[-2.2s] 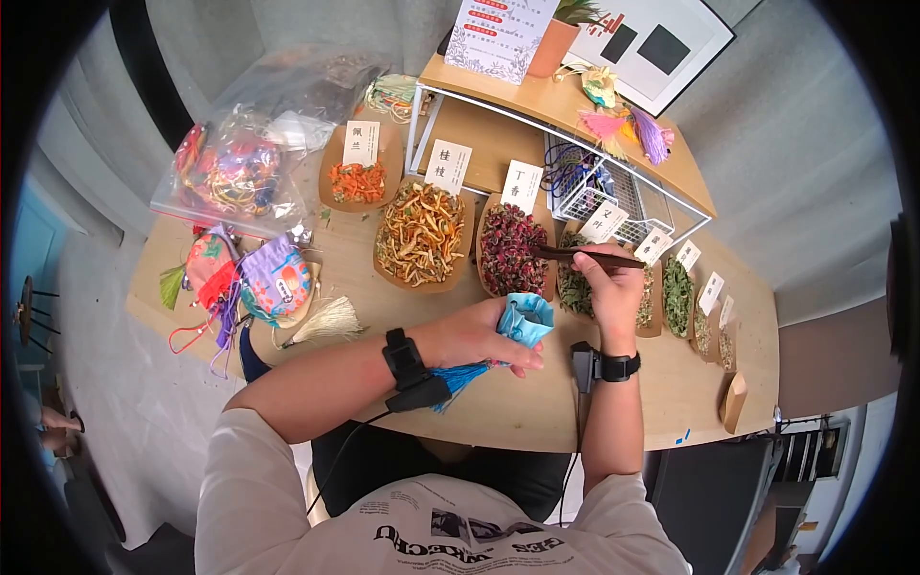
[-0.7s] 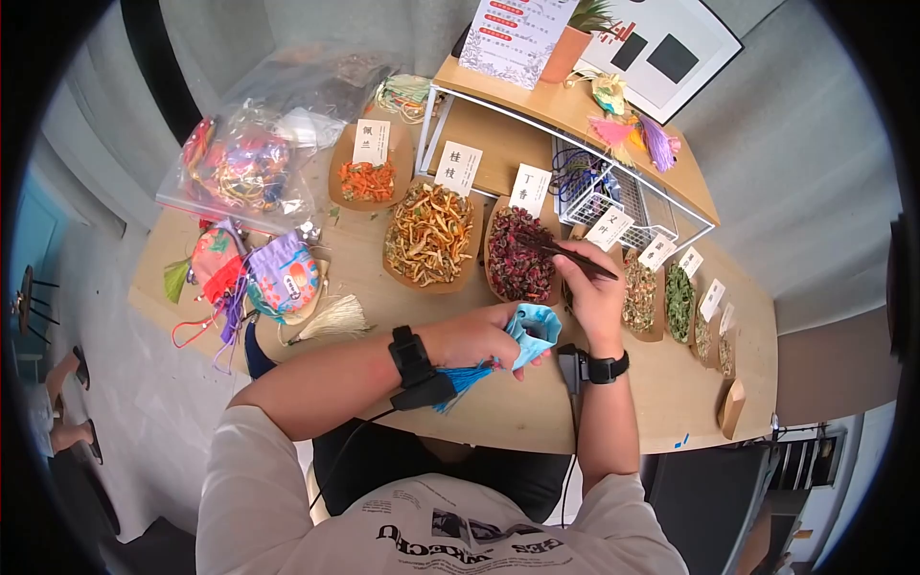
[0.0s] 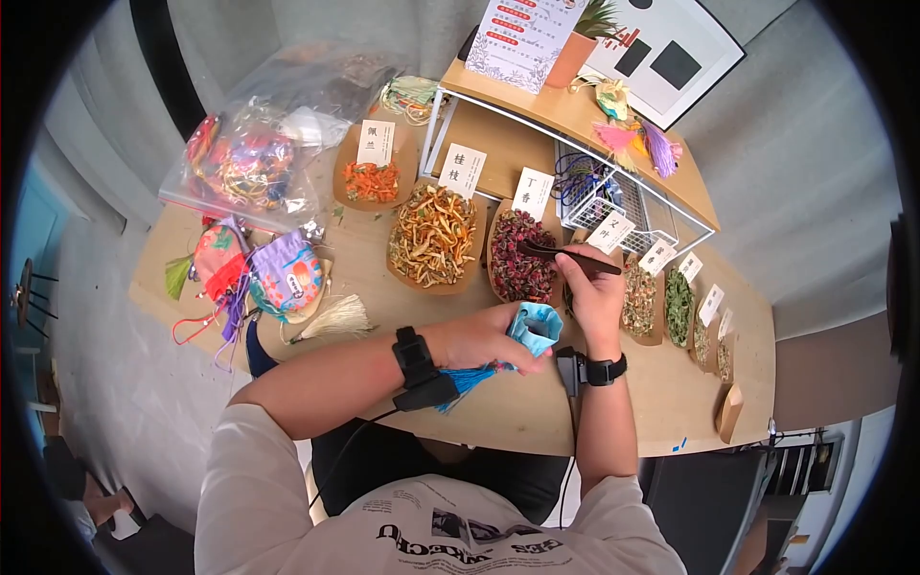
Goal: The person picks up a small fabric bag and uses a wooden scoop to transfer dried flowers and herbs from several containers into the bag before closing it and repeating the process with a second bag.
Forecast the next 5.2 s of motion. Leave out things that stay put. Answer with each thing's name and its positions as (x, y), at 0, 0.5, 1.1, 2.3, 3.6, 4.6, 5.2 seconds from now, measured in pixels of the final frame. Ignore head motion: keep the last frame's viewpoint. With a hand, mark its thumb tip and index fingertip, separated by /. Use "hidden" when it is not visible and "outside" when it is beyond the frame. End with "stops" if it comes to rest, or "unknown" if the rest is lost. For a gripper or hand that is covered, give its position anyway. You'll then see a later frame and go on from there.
dark wooden tongs: (571, 256) (600, 257) (584, 262) (594, 260) (587, 261) (597, 260) (580, 262)
left hand: (534, 371)/(559, 336) (537, 361)/(554, 329) (541, 352)/(552, 329) stops
right hand: (561, 259)/(564, 250) (601, 259)/(599, 250) (576, 261)/(578, 254) (597, 258)/(594, 253) (577, 265)/(579, 254) (594, 263)/(593, 254) (570, 265)/(574, 253)

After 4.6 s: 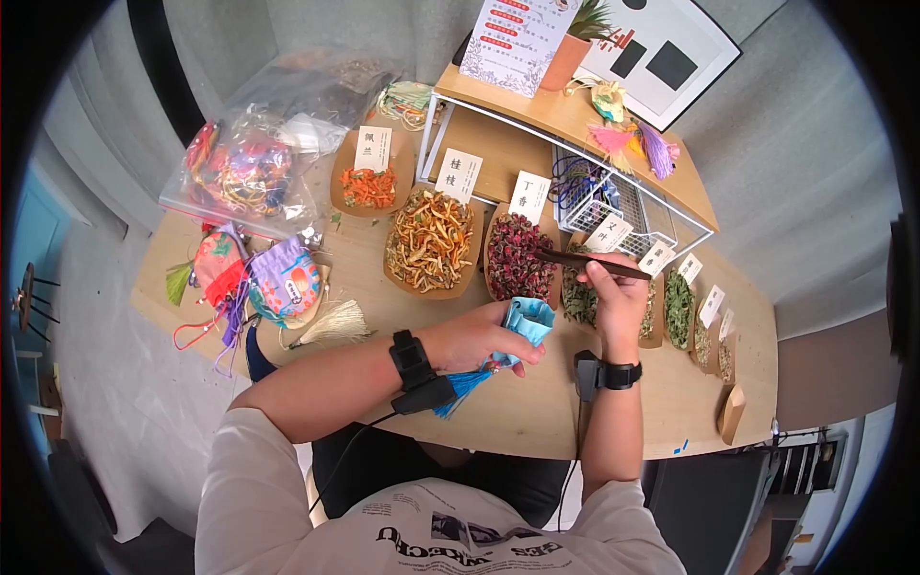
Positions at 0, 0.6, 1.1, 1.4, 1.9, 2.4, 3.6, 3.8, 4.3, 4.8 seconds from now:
dark wooden tongs: (594, 263) (577, 266) (591, 263) (601, 276) (574, 257) (576, 256) (583, 257) (607, 271) (587, 271) (570, 265)
right hand: (591, 266)/(590, 257) (568, 269)/(571, 257) (582, 266)/(583, 257) (609, 275)/(605, 264) (561, 262)/(563, 245) (569, 260)/(570, 249) (581, 260)/(579, 251) (618, 273)/(613, 262) (589, 273)/(588, 259) (564, 269)/(565, 259)

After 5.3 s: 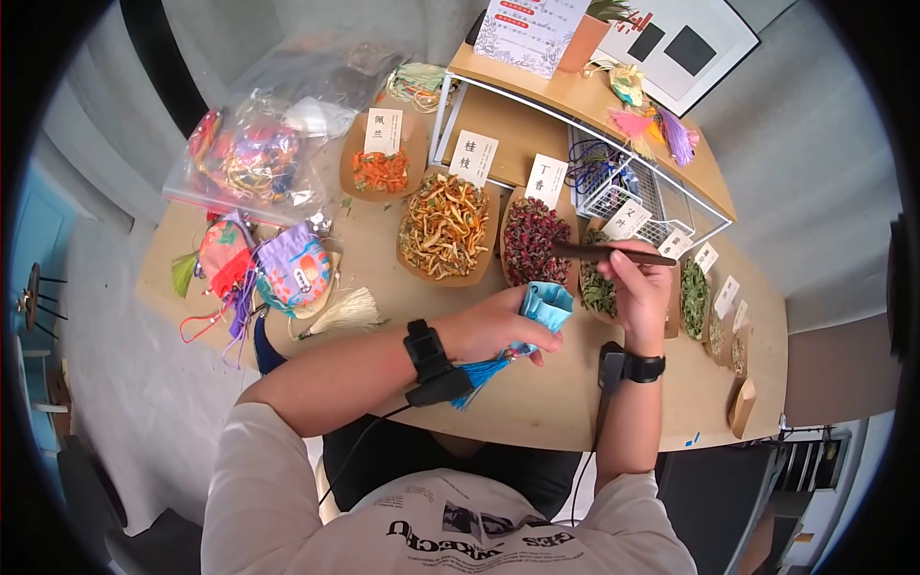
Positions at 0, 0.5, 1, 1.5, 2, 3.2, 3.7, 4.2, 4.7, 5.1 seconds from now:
light blue drawstring pouch with tassel: (543, 310) (543, 313) (543, 311) (544, 313) (544, 311) (549, 330) (549, 328) (547, 324) (550, 330) (550, 336)
dark wooden tongs: (614, 254) (590, 245) (614, 259) (587, 237) (620, 259) (583, 265) (579, 269) (594, 261) (626, 267) (613, 263)
left hand: (559, 341)/(564, 319) (556, 344)/(563, 324) (558, 343)/(562, 319) (557, 343)/(562, 321) (558, 343)/(562, 320) (550, 370)/(565, 343) (550, 367)/(566, 340) (552, 360)/(567, 334) (556, 363)/(573, 334) (552, 371)/(570, 346)
right hand: (615, 258)/(613, 245) (582, 246)/(583, 236) (620, 260)/(616, 247) (576, 238)/(577, 230) (629, 260)/(625, 248) (575, 271)/(577, 253) (568, 275)/(569, 258) (588, 268)/(587, 254) (621, 270)/(623, 259) (602, 272)/(604, 255)

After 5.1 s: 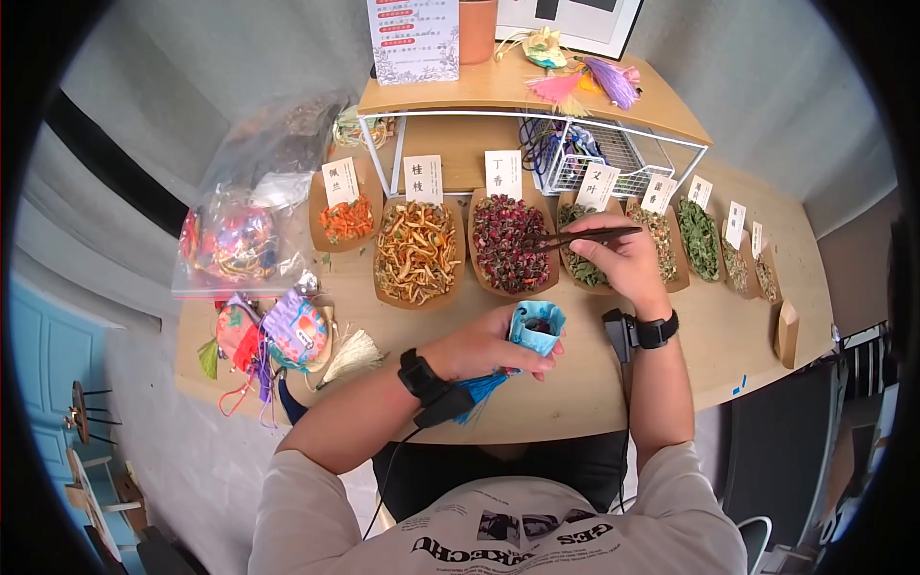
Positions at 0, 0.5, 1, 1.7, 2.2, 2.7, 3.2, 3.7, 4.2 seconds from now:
light blue drawstring pouch with tassel: (535, 329) (535, 331) (536, 331) (536, 330) (536, 330) (521, 310) stops
dark wooden tongs: (582, 236) (571, 242) (559, 253) (557, 249) (568, 241) (587, 246) (554, 237) (567, 233) (557, 235)
right hand: (574, 248)/(570, 231) (566, 255)/(561, 237) (555, 264)/(551, 247) (552, 260)/(550, 242) (556, 250)/(552, 237) (587, 248)/(579, 234) (542, 246)/(543, 234) (556, 238)/(555, 228) (546, 244)/(546, 229)

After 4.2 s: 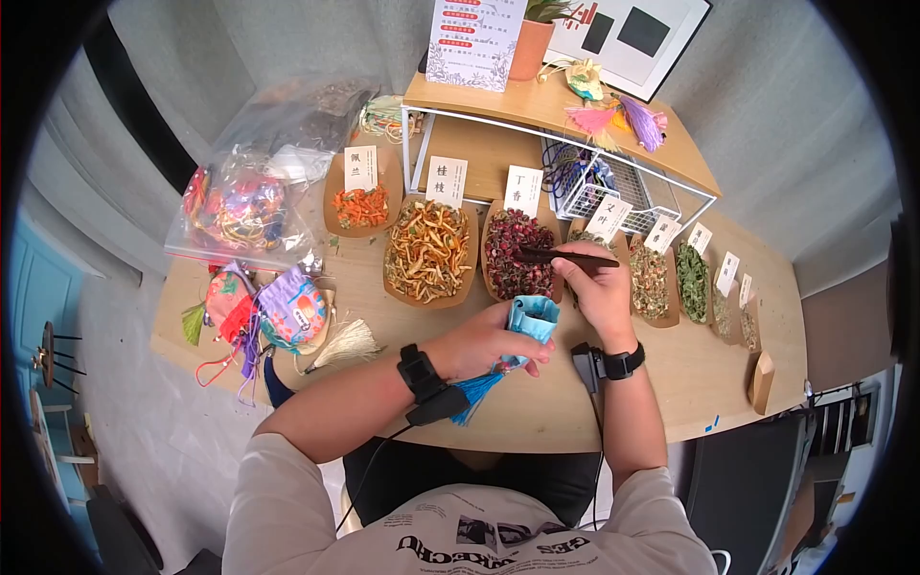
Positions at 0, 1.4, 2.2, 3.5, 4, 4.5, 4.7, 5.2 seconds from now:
light blue drawstring pouch with tassel: (530, 323) (528, 320) hidden (528, 316) (526, 314) (528, 318) (527, 321) (541, 349)
dark wooden tongs: (569, 257) (618, 266) (562, 254) (581, 249) (562, 252) (591, 246) (601, 272) (580, 270)
right hand: (558, 264)/(560, 250) (614, 270)/(611, 256) (551, 260)/(553, 248) (568, 256)/(570, 243) (549, 259)/(551, 250) (585, 249)/(583, 239) (602, 278)/(597, 265) (567, 281)/(567, 268)

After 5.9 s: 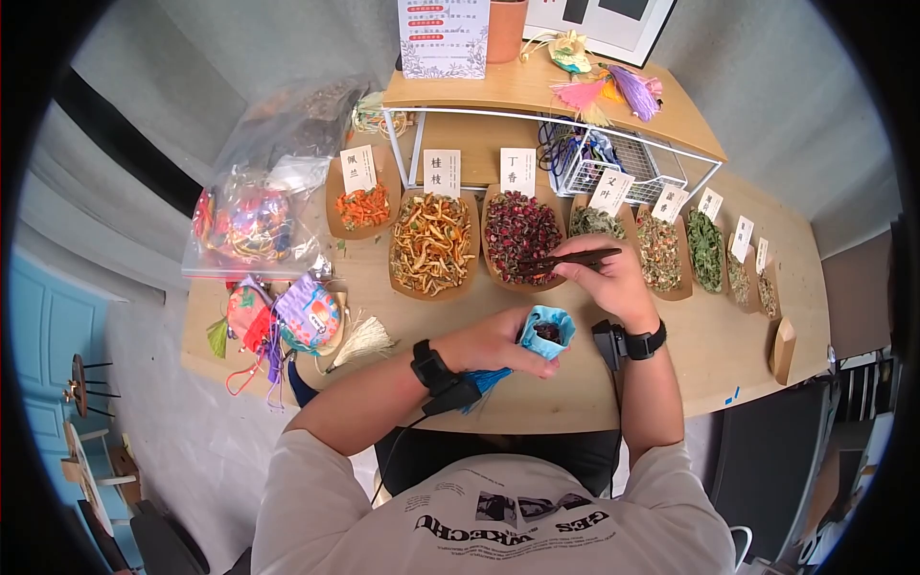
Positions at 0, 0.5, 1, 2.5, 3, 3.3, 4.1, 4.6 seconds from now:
light blue drawstring pouch with tassel: (545, 333) (540, 320) (545, 339) (530, 352) (525, 366) (526, 372) (533, 378) (532, 382)
dark wooden tongs: (568, 259) (604, 241) (598, 234) (680, 332) (656, 325) stops
left hand: (550, 374)/(569, 343) (550, 357)/(565, 321) (552, 369)/(571, 319) (538, 373)/(553, 344) (524, 353)/(538, 347) (525, 359)/(536, 353) (456, 374)/(458, 378) (459, 377)/(463, 376)
right hand: (561, 269)/(560, 256) (600, 245)/(598, 234) (599, 239)/(597, 223) (690, 324)/(681, 334) (609, 358)/(595, 354) (557, 369)/(550, 367) (606, 368)/(604, 371) (602, 370)/(602, 376)

